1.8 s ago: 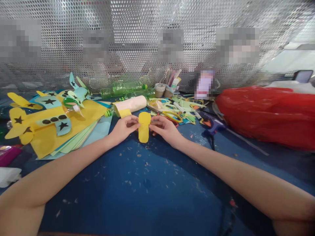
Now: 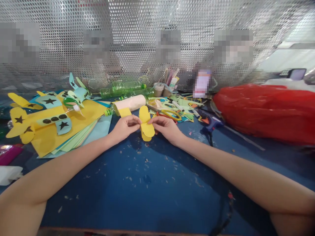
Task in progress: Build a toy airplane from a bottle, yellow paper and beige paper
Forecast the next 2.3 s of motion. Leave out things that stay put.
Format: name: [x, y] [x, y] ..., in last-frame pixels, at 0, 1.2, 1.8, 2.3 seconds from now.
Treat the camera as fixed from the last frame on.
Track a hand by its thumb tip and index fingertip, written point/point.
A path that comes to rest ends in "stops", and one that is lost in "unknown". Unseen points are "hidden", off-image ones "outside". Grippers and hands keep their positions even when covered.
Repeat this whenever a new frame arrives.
yellow paper tail piece: [146, 123] [148, 123] [149, 123] [170, 99]
left hand: [141, 126]/[141, 124] [143, 129]/[144, 116] [142, 124]/[142, 119] [140, 107]/[134, 93]
right hand: [149, 124]/[149, 124] [150, 124]/[149, 124] [150, 121]/[150, 121] [167, 99]/[167, 98]

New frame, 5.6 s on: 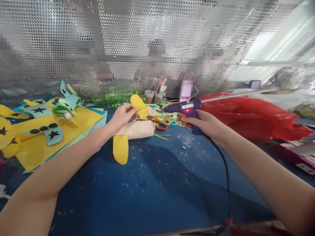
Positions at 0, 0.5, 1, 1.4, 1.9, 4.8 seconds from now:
yellow paper tail piece: [140, 107] [142, 110] stops
dark blue hot glue gun: [188, 109] [176, 117] [169, 119] [166, 119] [167, 118] [200, 130]
left hand: [137, 109]/[138, 112] [139, 113]/[141, 114] stops
right hand: [179, 118]/[182, 120] [163, 122]/[176, 133] [157, 128]/[168, 133] [156, 127]/[171, 134] [157, 126]/[174, 134] [196, 121]/[209, 133]

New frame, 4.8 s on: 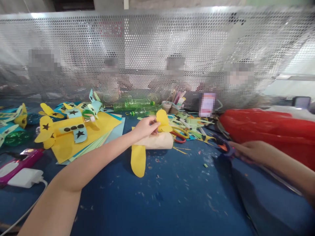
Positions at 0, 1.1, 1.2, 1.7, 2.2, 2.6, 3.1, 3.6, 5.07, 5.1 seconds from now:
yellow paper tail piece: [163, 121] [173, 127] [170, 129] [168, 135] [167, 135] [168, 135] [167, 135] stops
left hand: [159, 123]/[159, 125] [157, 132]/[160, 132] [156, 132]/[160, 131] [155, 131]/[159, 131] [161, 135]/[162, 132] [161, 135]/[161, 132] [160, 134]/[161, 132] [161, 135]/[161, 134] [155, 136]/[154, 126] [154, 135]/[153, 127]
right hand: [221, 137]/[238, 153] [174, 127]/[172, 125] [173, 130]/[170, 128] [172, 133]/[170, 133] [170, 133]/[170, 133] [170, 133]/[169, 132] [170, 133]/[169, 133] [170, 134]/[168, 132] [166, 136]/[166, 133] [165, 136]/[166, 133]

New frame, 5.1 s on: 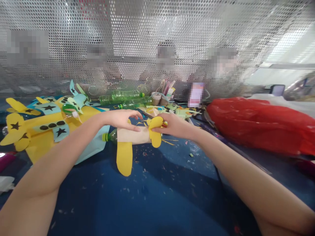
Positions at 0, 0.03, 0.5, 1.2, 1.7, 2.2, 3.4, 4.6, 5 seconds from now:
yellow paper tail piece: [156, 130] [155, 130] [154, 130] [144, 104] [126, 93] [128, 93] [131, 103] stops
paper-wrapped green bottle with yellow wings: [130, 135] [130, 135] [130, 134] [126, 120] [123, 115] [118, 112] [116, 117] [120, 115] [120, 115]
left hand: [141, 130]/[142, 119] [140, 129]/[141, 120] [140, 132]/[140, 127] [138, 121]/[135, 105] [130, 106]/[126, 104] [127, 109]/[120, 94] [125, 111]/[123, 102] [161, 147]/[159, 147] [159, 146]/[158, 146]
right hand: [153, 129]/[154, 126] [153, 129]/[154, 126] [157, 130]/[154, 126] [159, 117]/[157, 113] [159, 122]/[158, 123] [160, 122]/[159, 123] [159, 122]/[160, 124] [176, 118]/[174, 115] [178, 116]/[174, 116]

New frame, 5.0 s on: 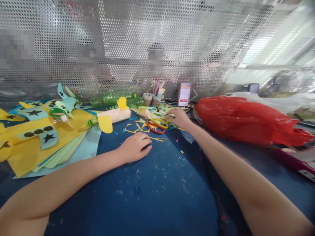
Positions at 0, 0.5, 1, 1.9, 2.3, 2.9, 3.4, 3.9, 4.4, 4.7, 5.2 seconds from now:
beige paper strip: hidden [153, 116] [153, 116] [153, 115] [155, 115] [163, 111] [161, 114] [167, 96] [167, 100] [174, 129] [153, 127]
left hand: [151, 146]/[151, 146] [151, 146]/[150, 147] [151, 146]/[150, 147] [151, 146]/[150, 146] [151, 146]/[150, 147] [151, 146]/[150, 147] [151, 146]/[150, 147] [151, 146]/[150, 146] [151, 146]/[151, 146] [150, 140]/[150, 128] [145, 132]/[146, 120]
right hand: [169, 116]/[165, 116] [160, 122]/[158, 118] [163, 119]/[158, 120] [163, 121]/[158, 118] [164, 117]/[159, 113] [172, 110]/[169, 108] [166, 115]/[164, 111] [180, 101]/[175, 97] [175, 98]/[173, 93] [168, 105]/[167, 104] [159, 109]/[159, 107]

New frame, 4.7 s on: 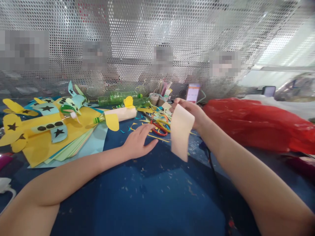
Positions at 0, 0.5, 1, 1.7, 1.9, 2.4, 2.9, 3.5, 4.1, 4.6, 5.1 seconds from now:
yellow paper tail piece: [128, 102] [128, 102] [128, 102] [128, 102] [129, 103] [135, 102] [138, 144] [139, 153] [138, 153] [137, 153] [136, 156]
paper-wrapped green bottle with yellow wings: [118, 115] [118, 115] [118, 115] [118, 115] [118, 115] [118, 108] [122, 121] [130, 127] [128, 127] stops
beige paper strip: [181, 130] [160, 126] [152, 124] [165, 113] [168, 114] [169, 113] [157, 94] outside [133, 97] [137, 105] [137, 107]
left hand: [156, 140]/[156, 127] [151, 131]/[153, 120] [145, 126]/[147, 122] [118, 93]/[118, 95] [99, 117]/[100, 111] [99, 105]/[100, 100] [115, 90]/[119, 87] [130, 102]/[135, 96] [129, 100]/[127, 55] [129, 103]/[130, 91] [126, 106]/[131, 93]
right hand: [176, 105]/[175, 104] [166, 109]/[166, 107] [162, 120]/[153, 111] [167, 107]/[165, 106] [166, 108]/[167, 106] [171, 108]/[172, 105] [163, 85]/[157, 79] [165, 32]/outside [135, 92]/[130, 89] [134, 89]/[130, 92] [135, 92]/[128, 93]

